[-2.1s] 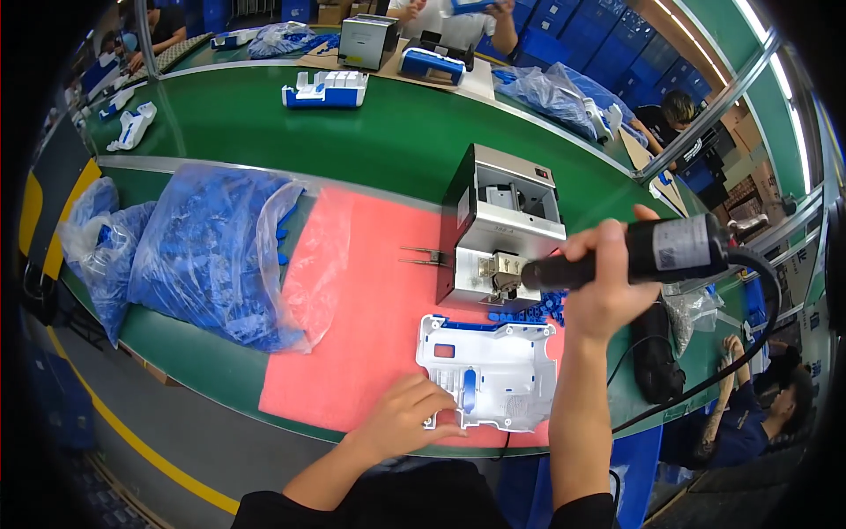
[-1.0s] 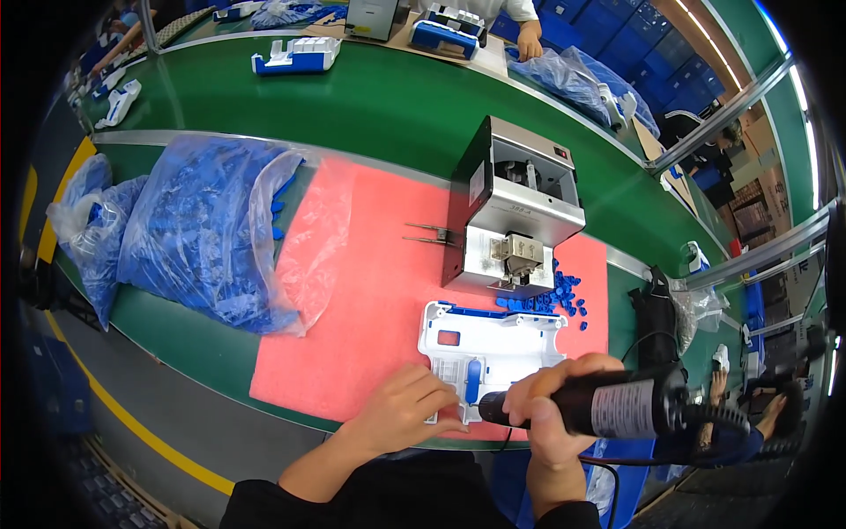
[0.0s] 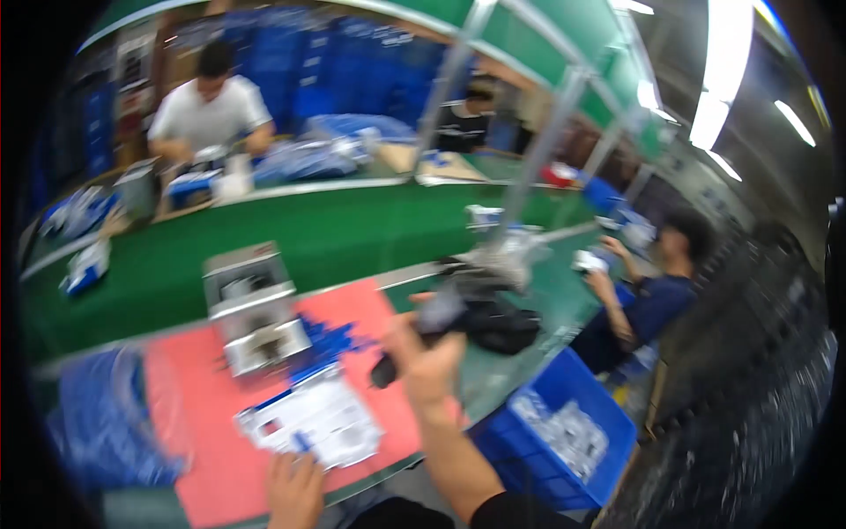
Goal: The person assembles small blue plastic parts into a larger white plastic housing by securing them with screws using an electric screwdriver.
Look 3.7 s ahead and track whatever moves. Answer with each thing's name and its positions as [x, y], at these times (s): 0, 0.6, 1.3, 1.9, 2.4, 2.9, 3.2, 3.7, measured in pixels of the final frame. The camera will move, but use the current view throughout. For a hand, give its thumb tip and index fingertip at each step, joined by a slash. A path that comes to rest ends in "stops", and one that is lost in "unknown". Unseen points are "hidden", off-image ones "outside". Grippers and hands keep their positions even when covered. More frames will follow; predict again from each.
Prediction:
black electric screwdriver: [423, 328] [363, 316] stops
white and blue plastic housing: [312, 421] [187, 252] [120, 258] stops
left hand: [324, 480]/[319, 462] [151, 327]/[144, 315] [160, 282]/[150, 258] outside outside outside outside/[283, 527] outside
right hand: [395, 323]/[419, 303] [416, 411]/[416, 403] [395, 408]/[395, 402] [382, 314]/[380, 307] [341, 338]/[342, 330] [353, 333]/[354, 327] [355, 331]/[354, 322] [354, 329]/[353, 318]

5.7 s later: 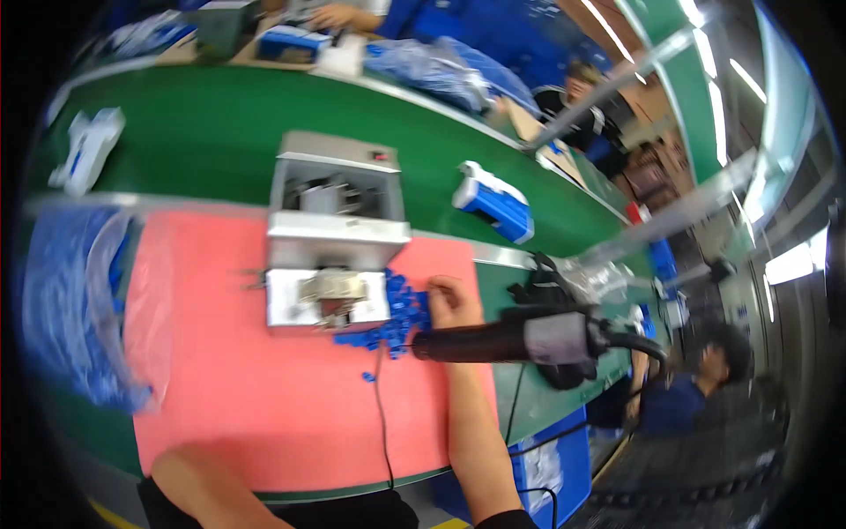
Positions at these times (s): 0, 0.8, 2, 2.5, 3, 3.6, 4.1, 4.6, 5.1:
white and blue plastic housing: [493, 202] [493, 202] [493, 202] [493, 202] [493, 202] [493, 202] [352, 148] [181, 43] [323, 445]
left hand: [713, 332]/[528, 317] outside outside [195, 528]/[234, 523] [172, 455]/[215, 460] [87, 130]/[107, 112] [289, 170]/[312, 146] [163, 101]/[165, 95] [282, 384]/[297, 389]
right hand: [433, 285]/[432, 277] [413, 304]/[425, 291] [426, 298]/[433, 295] [426, 296]/[433, 294] [425, 299]/[433, 297] [438, 291]/[444, 285] [418, 300]/[423, 292] [432, 279]/[438, 272] [502, 363]/[502, 352]

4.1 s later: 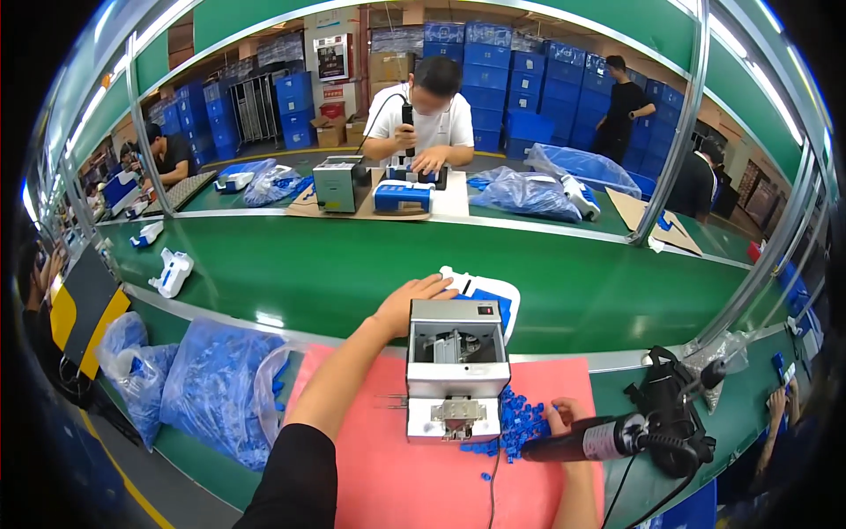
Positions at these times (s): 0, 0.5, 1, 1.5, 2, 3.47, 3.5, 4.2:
white and blue plastic housing: [482, 298] [360, 232] [461, 480] [465, 491] [463, 493] [471, 502] stops
left hand: [437, 311]/[453, 291] [327, 261]/[326, 255] [422, 466]/[434, 474] [410, 452]/[428, 448] [305, 401]/[306, 394] [390, 525]/[392, 515] [390, 524]/[392, 514] outside
right hand: [549, 410]/[554, 403] [563, 391]/[568, 385] [611, 459]/[613, 449] [443, 526]/[446, 516] [458, 508]/[460, 495] [445, 511]/[447, 500] [446, 510]/[448, 499] [482, 499]/[492, 482]

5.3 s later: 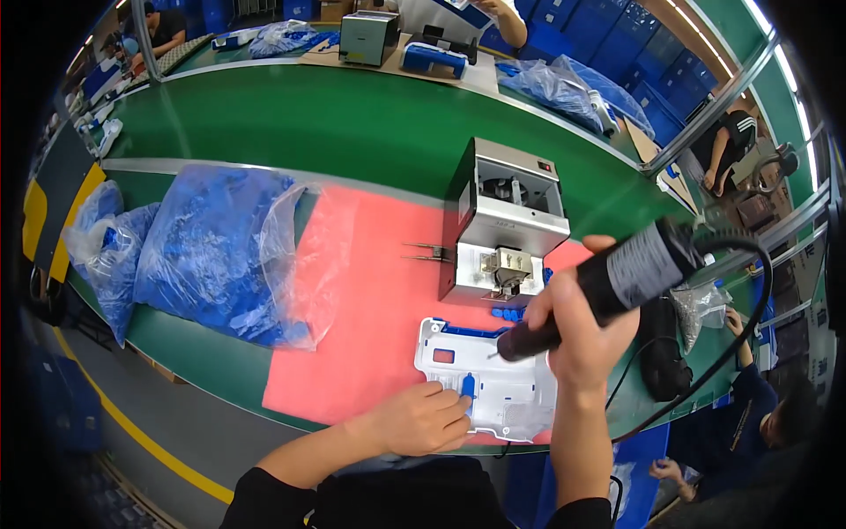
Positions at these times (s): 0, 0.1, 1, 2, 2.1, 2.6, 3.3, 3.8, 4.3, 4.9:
black electric screwdriver: [601, 288] [591, 307] [555, 343] [593, 356] [591, 355] [576, 374] [598, 239] [563, 352] [569, 357] [540, 372]
left hand: [464, 435]/[456, 421] [464, 436]/[455, 422] [461, 436]/[454, 422] [463, 434]/[455, 405] stops
right hand: [560, 272]/[582, 232] [549, 300]/[577, 251] [496, 334]/[522, 315] [536, 348]/[576, 307] [533, 349]/[573, 310] [521, 363]/[553, 334] [553, 226]/[576, 207] [500, 348]/[536, 307] [507, 352]/[542, 310] [479, 363]/[507, 340]

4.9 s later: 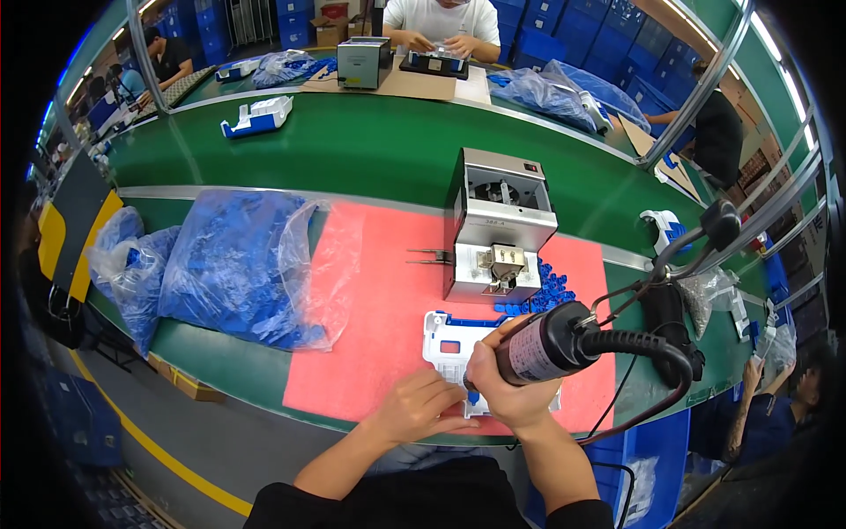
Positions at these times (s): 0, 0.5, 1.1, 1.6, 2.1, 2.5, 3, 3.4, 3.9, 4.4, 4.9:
black electric screwdriver: [531, 349] [567, 216] [545, 367] [534, 376] [636, 195] [616, 214] [577, 353] [525, 374] [513, 390] [595, 385] [655, 351]
left hand: [472, 423]/[459, 395] [473, 421]/[460, 397] [474, 423]/[462, 400] [474, 423]/[464, 399] [473, 420]/[461, 400] [471, 418]/[460, 399] [474, 420]/[462, 402] [470, 423]/[462, 403] [471, 423]/[461, 405] [467, 421]/[460, 402] [449, 437]/[446, 424]
right hand: [477, 347]/[500, 323] [528, 207]/[552, 193] [524, 370]/[558, 327] [507, 380]/[544, 349] [664, 176]/[656, 182] [590, 192]/[607, 172] [558, 331]/[598, 283] [529, 375]/[569, 329] [506, 391]/[546, 368] [587, 366]/[605, 338] [633, 343]/[664, 324]

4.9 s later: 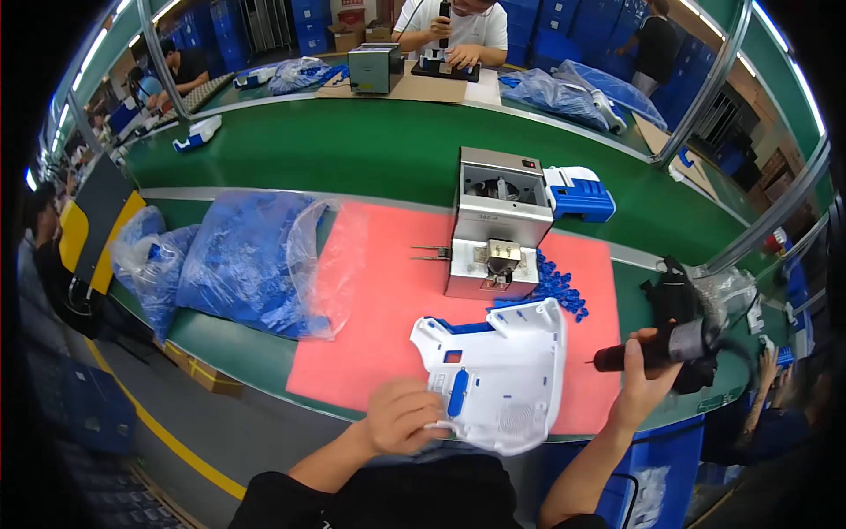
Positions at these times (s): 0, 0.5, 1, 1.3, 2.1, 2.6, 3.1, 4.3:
black electric screwdriver: [654, 348] [600, 284] stops
white and blue plastic housing: [492, 374] [478, 388] [391, 146] [398, 153] [358, 141] stops
white and blue plastic housing: [578, 193] [578, 193] [578, 193] [525, 147] [651, 346] [375, 350] [450, 391] [478, 371]
long blue plastic strip: [457, 393] [439, 392] [396, 216] [384, 160] [340, 153] stops
left hand: [445, 428]/[441, 415] [417, 437]/[413, 422] [381, 179]/[375, 168] [389, 191]/[387, 176] [536, 275]/[520, 247] [326, 357]/[332, 352] [410, 387]/[417, 382] [324, 330]/[319, 316]
right hand: [636, 342]/[670, 322] [633, 332]/[651, 312] [571, 220]/[588, 184] [561, 206]/[560, 180] [600, 260]/[587, 247] [602, 327]/[601, 324] [530, 344]/[531, 332] [486, 386]/[484, 377]

